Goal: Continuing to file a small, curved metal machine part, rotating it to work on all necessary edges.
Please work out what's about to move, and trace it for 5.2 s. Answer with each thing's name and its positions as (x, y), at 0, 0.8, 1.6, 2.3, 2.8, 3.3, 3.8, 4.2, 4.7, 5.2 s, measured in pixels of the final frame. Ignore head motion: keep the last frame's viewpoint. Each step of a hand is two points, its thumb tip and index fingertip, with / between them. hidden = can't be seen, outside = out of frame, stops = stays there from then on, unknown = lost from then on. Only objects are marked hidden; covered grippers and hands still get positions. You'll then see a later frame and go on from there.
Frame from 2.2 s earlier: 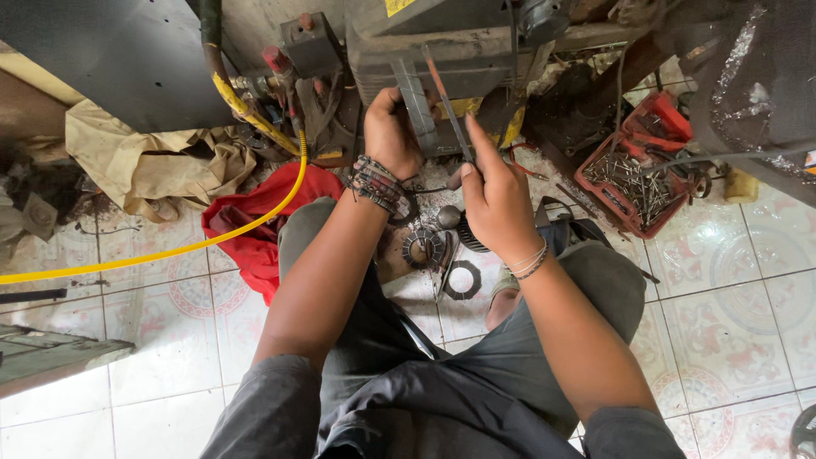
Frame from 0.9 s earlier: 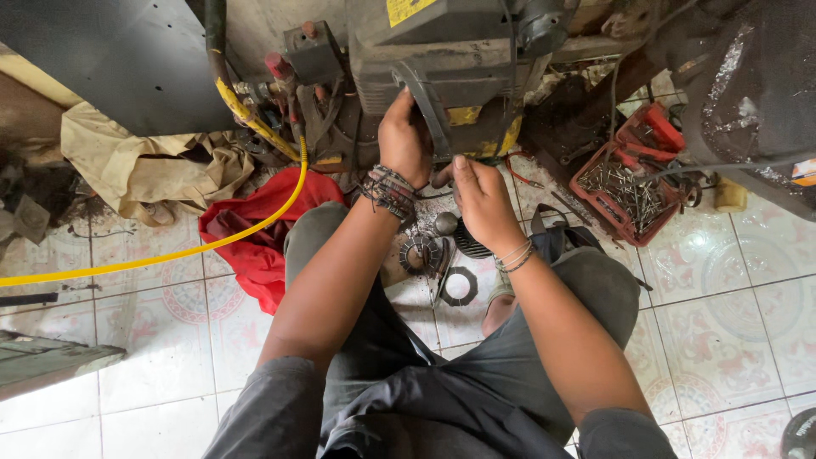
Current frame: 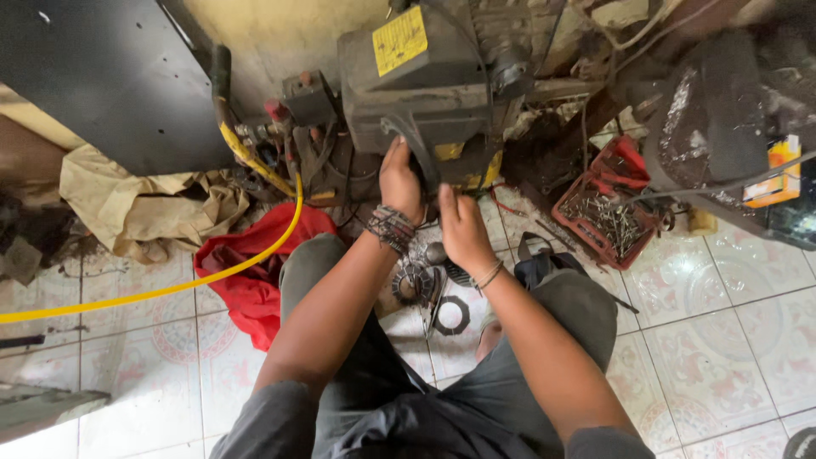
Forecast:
curved gray metal brake shoe: (418, 147) (409, 142) (397, 140) (396, 140) (398, 138) (413, 150) (398, 144) (399, 144) (396, 142) (411, 148)
thin flat file blade with orange patch: (433, 159) (428, 158) (420, 165) (417, 161) (418, 161) (419, 150) (421, 165) (421, 165) (419, 163) (418, 148)
left hand: (404, 138)/(412, 125) (397, 137)/(413, 124) (384, 139)/(397, 129) (380, 143)/(389, 126) (379, 140)/(389, 124) (399, 150)/(407, 136) (381, 142)/(390, 127) (383, 140)/(395, 130) (382, 137)/(391, 123) (400, 152)/(406, 137)
right hand: (446, 187)/(441, 226) (450, 190)/(434, 227) (439, 192)/(425, 227) (436, 189)/(425, 227) (437, 190)/(424, 226) (440, 187)/(434, 226) (435, 191)/(426, 229) (436, 194)/(427, 230) (434, 190)/(423, 228) (439, 183)/(429, 221)

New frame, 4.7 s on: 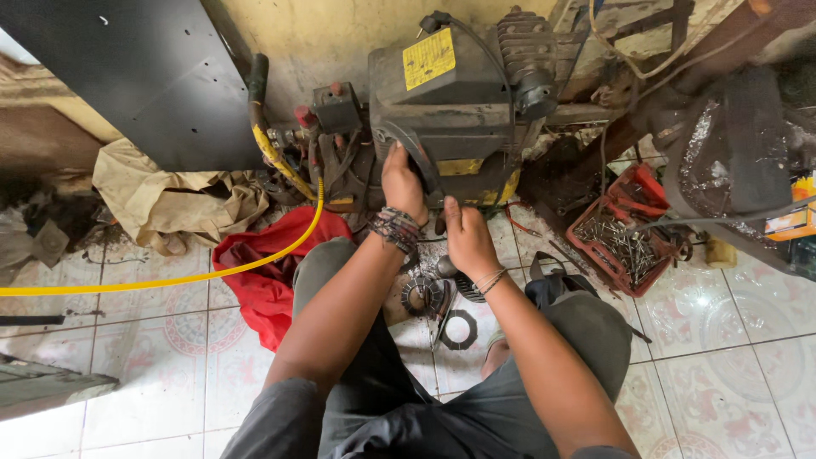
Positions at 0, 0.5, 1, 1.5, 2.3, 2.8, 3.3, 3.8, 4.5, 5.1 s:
curved gray metal brake shoe: (418, 153) (432, 160) (431, 159) (412, 151) (411, 151) (420, 151) (437, 160) (434, 163) (526, 180) (542, 191)
thin flat file blade with orange patch: (440, 173) (440, 158) (440, 161) (436, 175) (435, 176) (440, 174) (445, 162) (441, 161) (544, 182) (558, 215)
left hand: (405, 147)/(414, 135) (421, 163)/(427, 148) (419, 158)/(426, 144) (397, 148)/(405, 135) (394, 149)/(401, 134) (400, 146)/(404, 133) (426, 163)/(436, 149) (422, 157)/(428, 145) (516, 184)/(530, 176) (532, 185)/(548, 181)
right hand: (453, 200)/(439, 237) (458, 193)/(446, 230) (455, 196)/(446, 231) (449, 201)/(439, 236) (448, 203)/(440, 235) (452, 200)/(444, 236) (462, 193)/(450, 228) (458, 196)/(445, 231) (550, 219)/(521, 249) (567, 244)/(540, 275)

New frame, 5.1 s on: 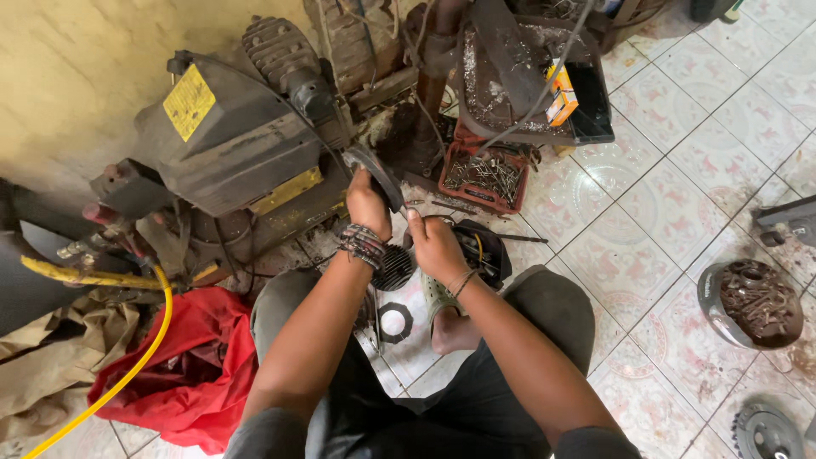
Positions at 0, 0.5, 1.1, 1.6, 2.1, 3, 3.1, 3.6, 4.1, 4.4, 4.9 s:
curved gray metal brake shoe: (379, 173) (373, 182) (355, 172) (340, 174) (324, 181) (322, 176) (301, 177) (304, 175) (312, 178) (298, 177) (302, 175)
thin flat file blade with orange patch: (395, 191) (376, 175) (380, 189) (359, 186) (334, 178) (332, 178) (329, 187) (331, 186) (333, 183) (324, 193) (327, 189)
left hand: (367, 173)/(379, 162) (370, 183)/(372, 170) (341, 171)/(348, 156) (328, 178)/(338, 168) (312, 185)/(325, 171) (312, 181)/(321, 164) (289, 182)/(292, 166) (292, 182)/(296, 165) (301, 180)/(309, 164) (281, 178)/(287, 162) (285, 177)/(296, 162)
right hand: (414, 212)/(409, 250) (394, 204)/(393, 243) (392, 213)/(395, 250) (373, 209)/(372, 245) (354, 204)/(350, 242) (352, 204)/(351, 243) (347, 214)/(348, 253) stops

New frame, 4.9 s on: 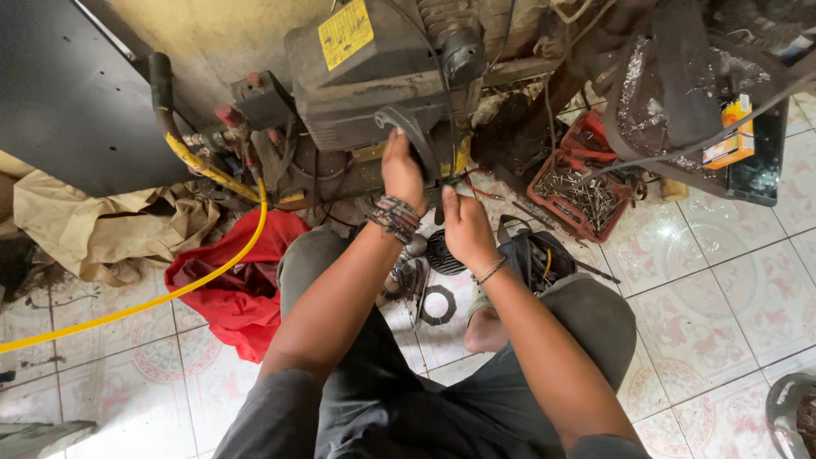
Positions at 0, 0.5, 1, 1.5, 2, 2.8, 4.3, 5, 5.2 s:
curved gray metal brake shoe: (417, 136) (429, 147) (426, 145) (409, 138) (400, 132) (404, 132) (313, 135) (312, 131) (325, 129)
thin flat file blade with orange patch: (442, 158) (448, 150) (447, 151) (436, 161) (431, 161) (433, 162) (398, 147) (340, 133) (404, 91)
left hand: (401, 134)/(414, 122) (423, 150)/(430, 135) (418, 149)/(425, 136) (395, 138)/(403, 120) (380, 133)/(386, 118) (386, 133)/(392, 117) (300, 137)/(307, 123) (327, 146)/(327, 122) (337, 142)/(339, 118)
right hand: (452, 187)/(440, 224) (454, 180)/(442, 217) (450, 183)/(441, 217) (445, 190)/(436, 227) (442, 191)/(433, 229) (443, 191)/(434, 227) (431, 186)/(424, 183) (373, 168)/(364, 173) (415, 142)/(401, 136)

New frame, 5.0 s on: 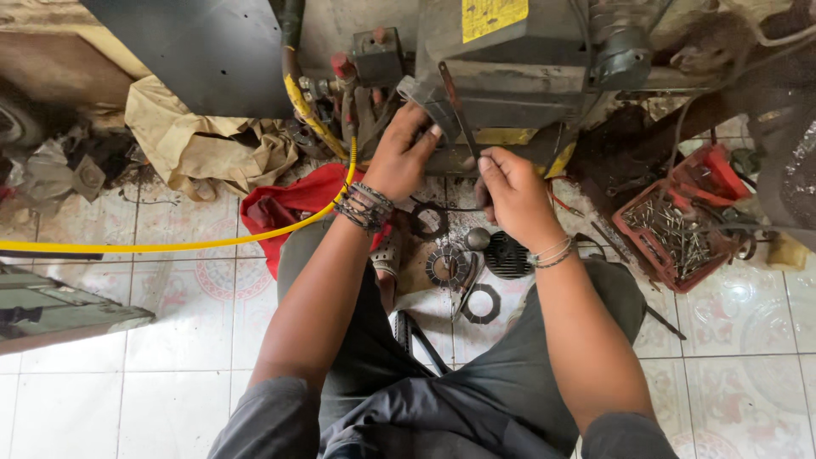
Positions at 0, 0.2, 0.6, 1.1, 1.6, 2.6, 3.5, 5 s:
curved gray metal brake shoe: (431, 106) (444, 106) (460, 110) (442, 116) (456, 123) (480, 125) (473, 125) (454, 118)
thin flat file blade with orange patch: (460, 115) (545, 86) (492, 114) (489, 118) (476, 123) (495, 106) (488, 96) (473, 124)
left hand: (442, 125)/(449, 100) (452, 123)/(461, 98) (462, 127)/(474, 103) (426, 112)/(428, 99) (450, 114)/(457, 107) (478, 123)/(478, 110) (463, 133)/(464, 118) (446, 118)/(449, 111)
right hand: (483, 160)/(471, 162) (539, 144)/(524, 133) (514, 167)/(506, 156) (514, 174)/(511, 127) (494, 182)/(486, 136) (514, 171)/(502, 119) (509, 165)/(493, 110) (499, 182)/(480, 136)

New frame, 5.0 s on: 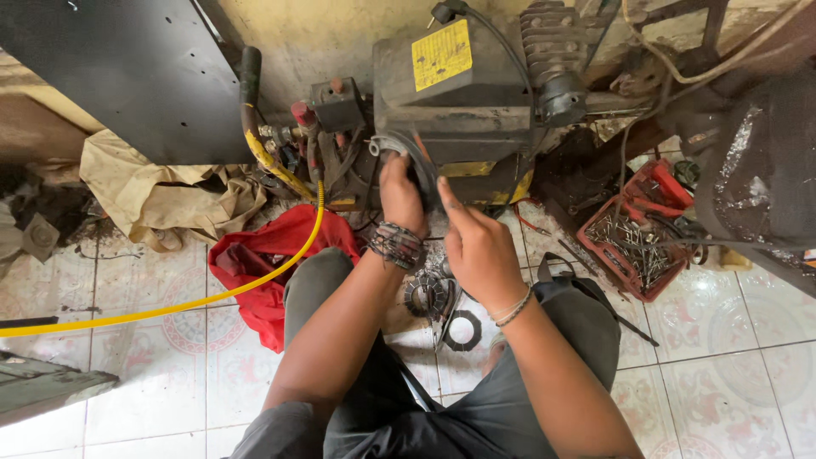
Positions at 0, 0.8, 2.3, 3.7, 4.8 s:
thin flat file blade with orange patch: (431, 168) (425, 163) (429, 144) (420, 158) (419, 162)
left hand: (408, 158)/(411, 150) (399, 155)/(410, 152) (417, 162)/(428, 163) (401, 152)/(414, 150) (398, 154)/(409, 150)
right hand: (460, 221)/(438, 179) (454, 220)/(433, 177) (453, 200)/(435, 154) (448, 210)/(427, 168) (447, 216)/(429, 175)

